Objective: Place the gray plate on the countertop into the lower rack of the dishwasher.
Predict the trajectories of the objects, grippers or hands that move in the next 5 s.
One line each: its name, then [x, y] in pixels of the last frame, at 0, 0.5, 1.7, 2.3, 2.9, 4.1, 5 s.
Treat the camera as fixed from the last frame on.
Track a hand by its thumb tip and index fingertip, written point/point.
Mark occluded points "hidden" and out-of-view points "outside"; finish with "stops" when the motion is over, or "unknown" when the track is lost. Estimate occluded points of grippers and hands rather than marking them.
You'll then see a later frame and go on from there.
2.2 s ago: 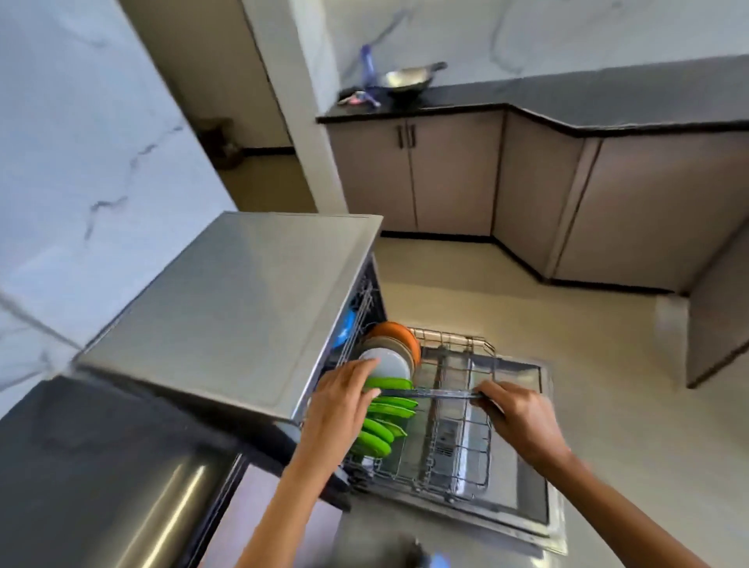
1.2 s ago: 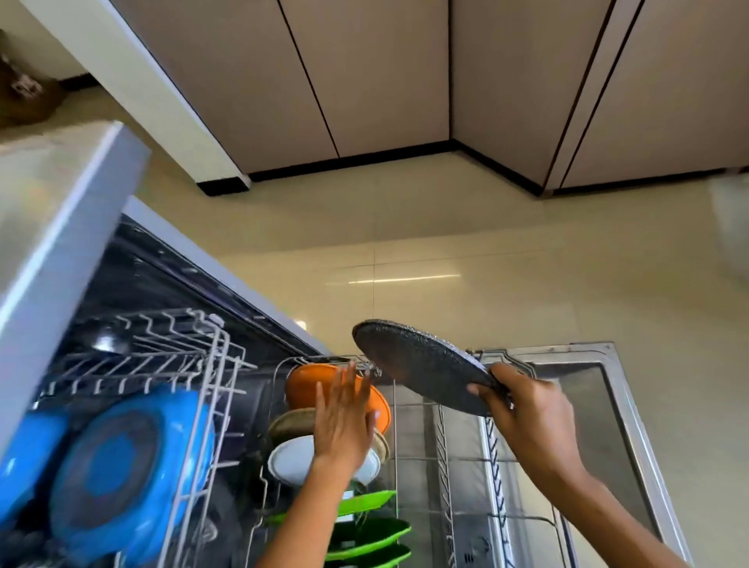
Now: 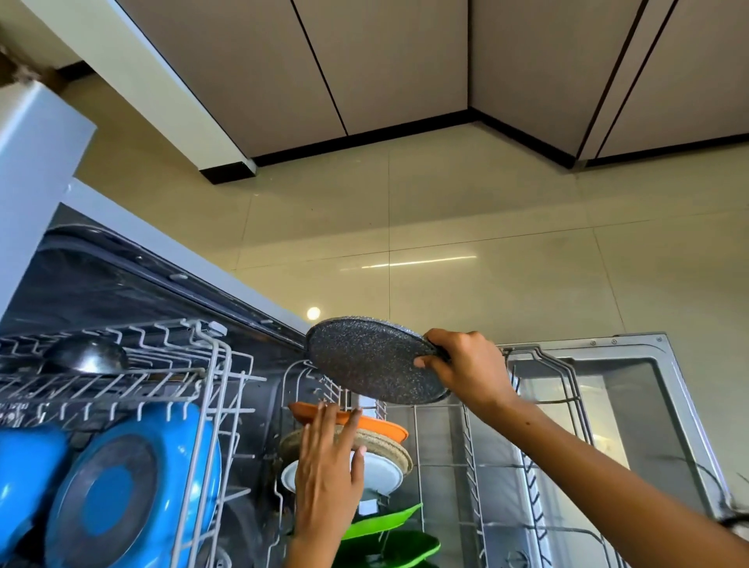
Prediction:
dark gray speckled plate: [377, 361] [349, 384] [344, 388] [337, 376] stops
left hand: [360, 455]/[357, 416] [355, 485]/[362, 422] [360, 468]/[363, 411] [365, 517]/[358, 465] unknown
right hand: [413, 352]/[429, 348] [373, 367]/[380, 356] [392, 378]/[382, 375] [456, 534]/[435, 535] unknown

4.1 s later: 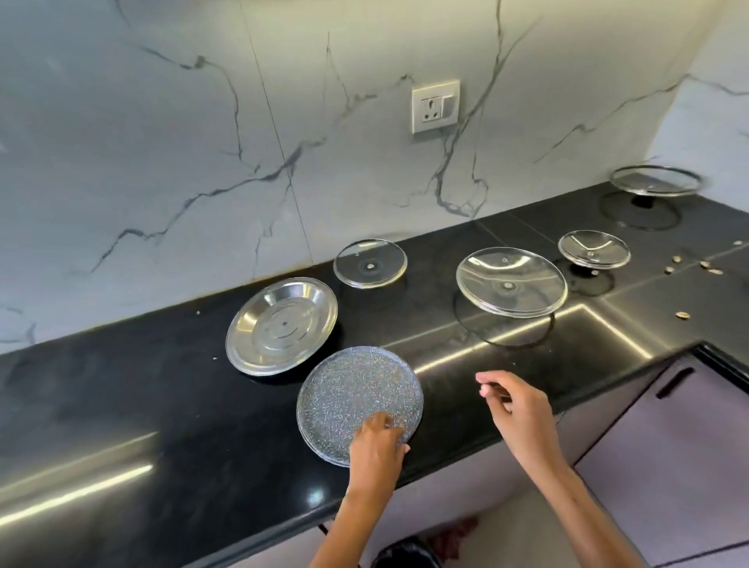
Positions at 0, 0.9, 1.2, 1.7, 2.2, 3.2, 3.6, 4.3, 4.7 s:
gray speckled plate: [359, 405] outside hidden hidden outside outside outside outside outside
left hand: [408, 486]/[398, 468] outside outside unknown
right hand: [486, 393]/[477, 379] outside unknown

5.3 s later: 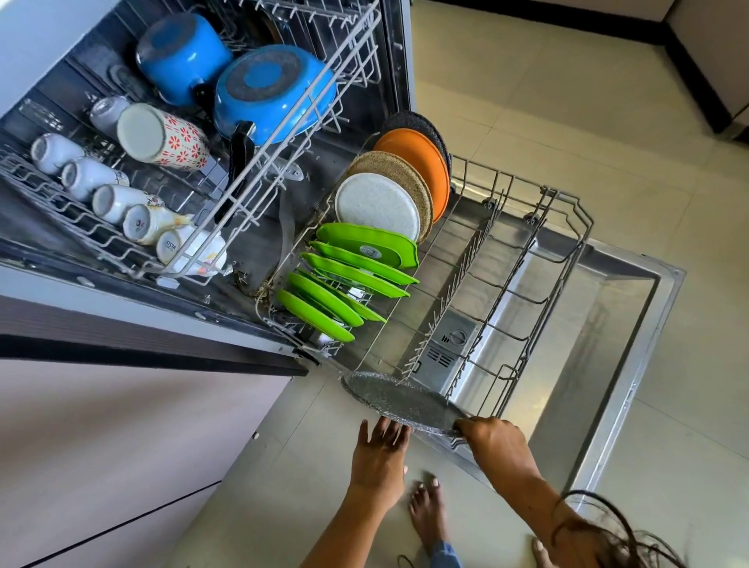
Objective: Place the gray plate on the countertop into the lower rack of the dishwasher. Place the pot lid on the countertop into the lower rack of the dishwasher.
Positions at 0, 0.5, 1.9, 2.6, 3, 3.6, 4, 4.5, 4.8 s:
right hand: [482, 477]/[466, 452] [471, 448]/[461, 421] unknown

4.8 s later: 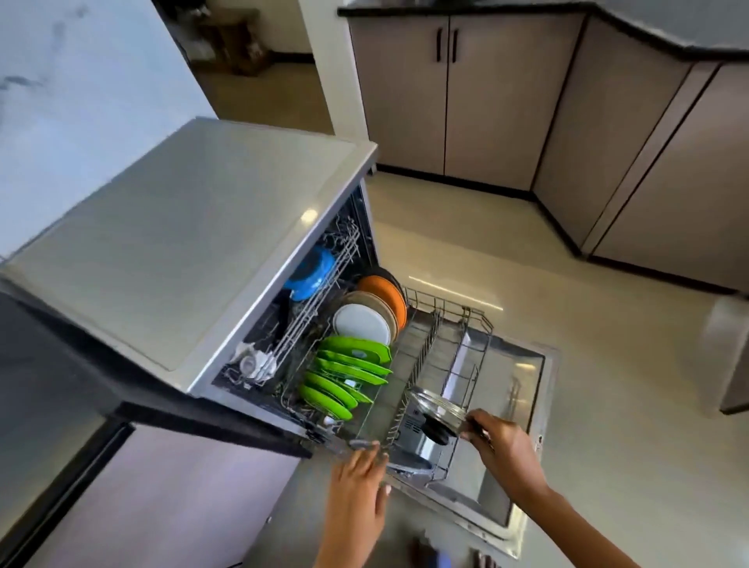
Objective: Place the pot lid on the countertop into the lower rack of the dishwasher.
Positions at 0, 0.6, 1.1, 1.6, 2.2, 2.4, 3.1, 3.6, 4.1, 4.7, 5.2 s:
small glass pot lid with black knob: [441, 413] [401, 430] [404, 434] [409, 436] [412, 440] [410, 438] [411, 433] [406, 431] [406, 431] [414, 428] [413, 425]
left hand: [393, 504]/[393, 480] [395, 553]/[398, 487] [393, 554]/[400, 486] [392, 547]/[401, 481] [397, 523]/[400, 476] [398, 508]/[406, 463] [399, 482]/[402, 457] [398, 481]/[399, 468] stops
right hand: [462, 439]/[466, 431] [418, 436]/[415, 435] [422, 440]/[415, 436] [429, 446]/[418, 435] [426, 456]/[418, 441] [422, 450]/[416, 438] [418, 489]/[413, 460] [408, 445]/[408, 430] [413, 477]/[410, 453] [421, 475]/[417, 452] [415, 456]/[413, 443]

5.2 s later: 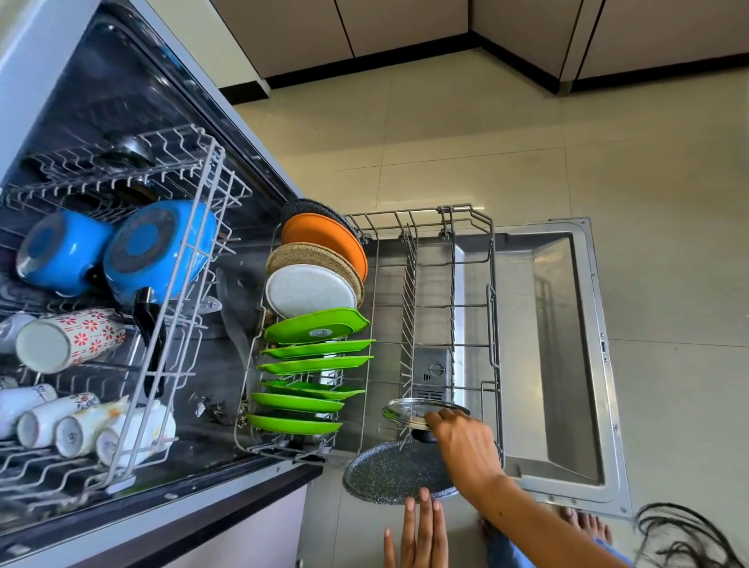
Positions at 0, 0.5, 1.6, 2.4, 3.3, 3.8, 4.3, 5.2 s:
left hand: [431, 512]/[434, 490] [431, 510]/[428, 481] [429, 514]/[433, 492] [427, 522]/[432, 499] [427, 454]/[426, 417] unknown
right hand: [446, 460]/[436, 440] [442, 430]/[429, 417] [418, 420]/[413, 415] [424, 427]/[416, 415] [452, 484]/[441, 450] [448, 495]/[438, 462] [442, 479]/[431, 452] [459, 437]/[436, 422]

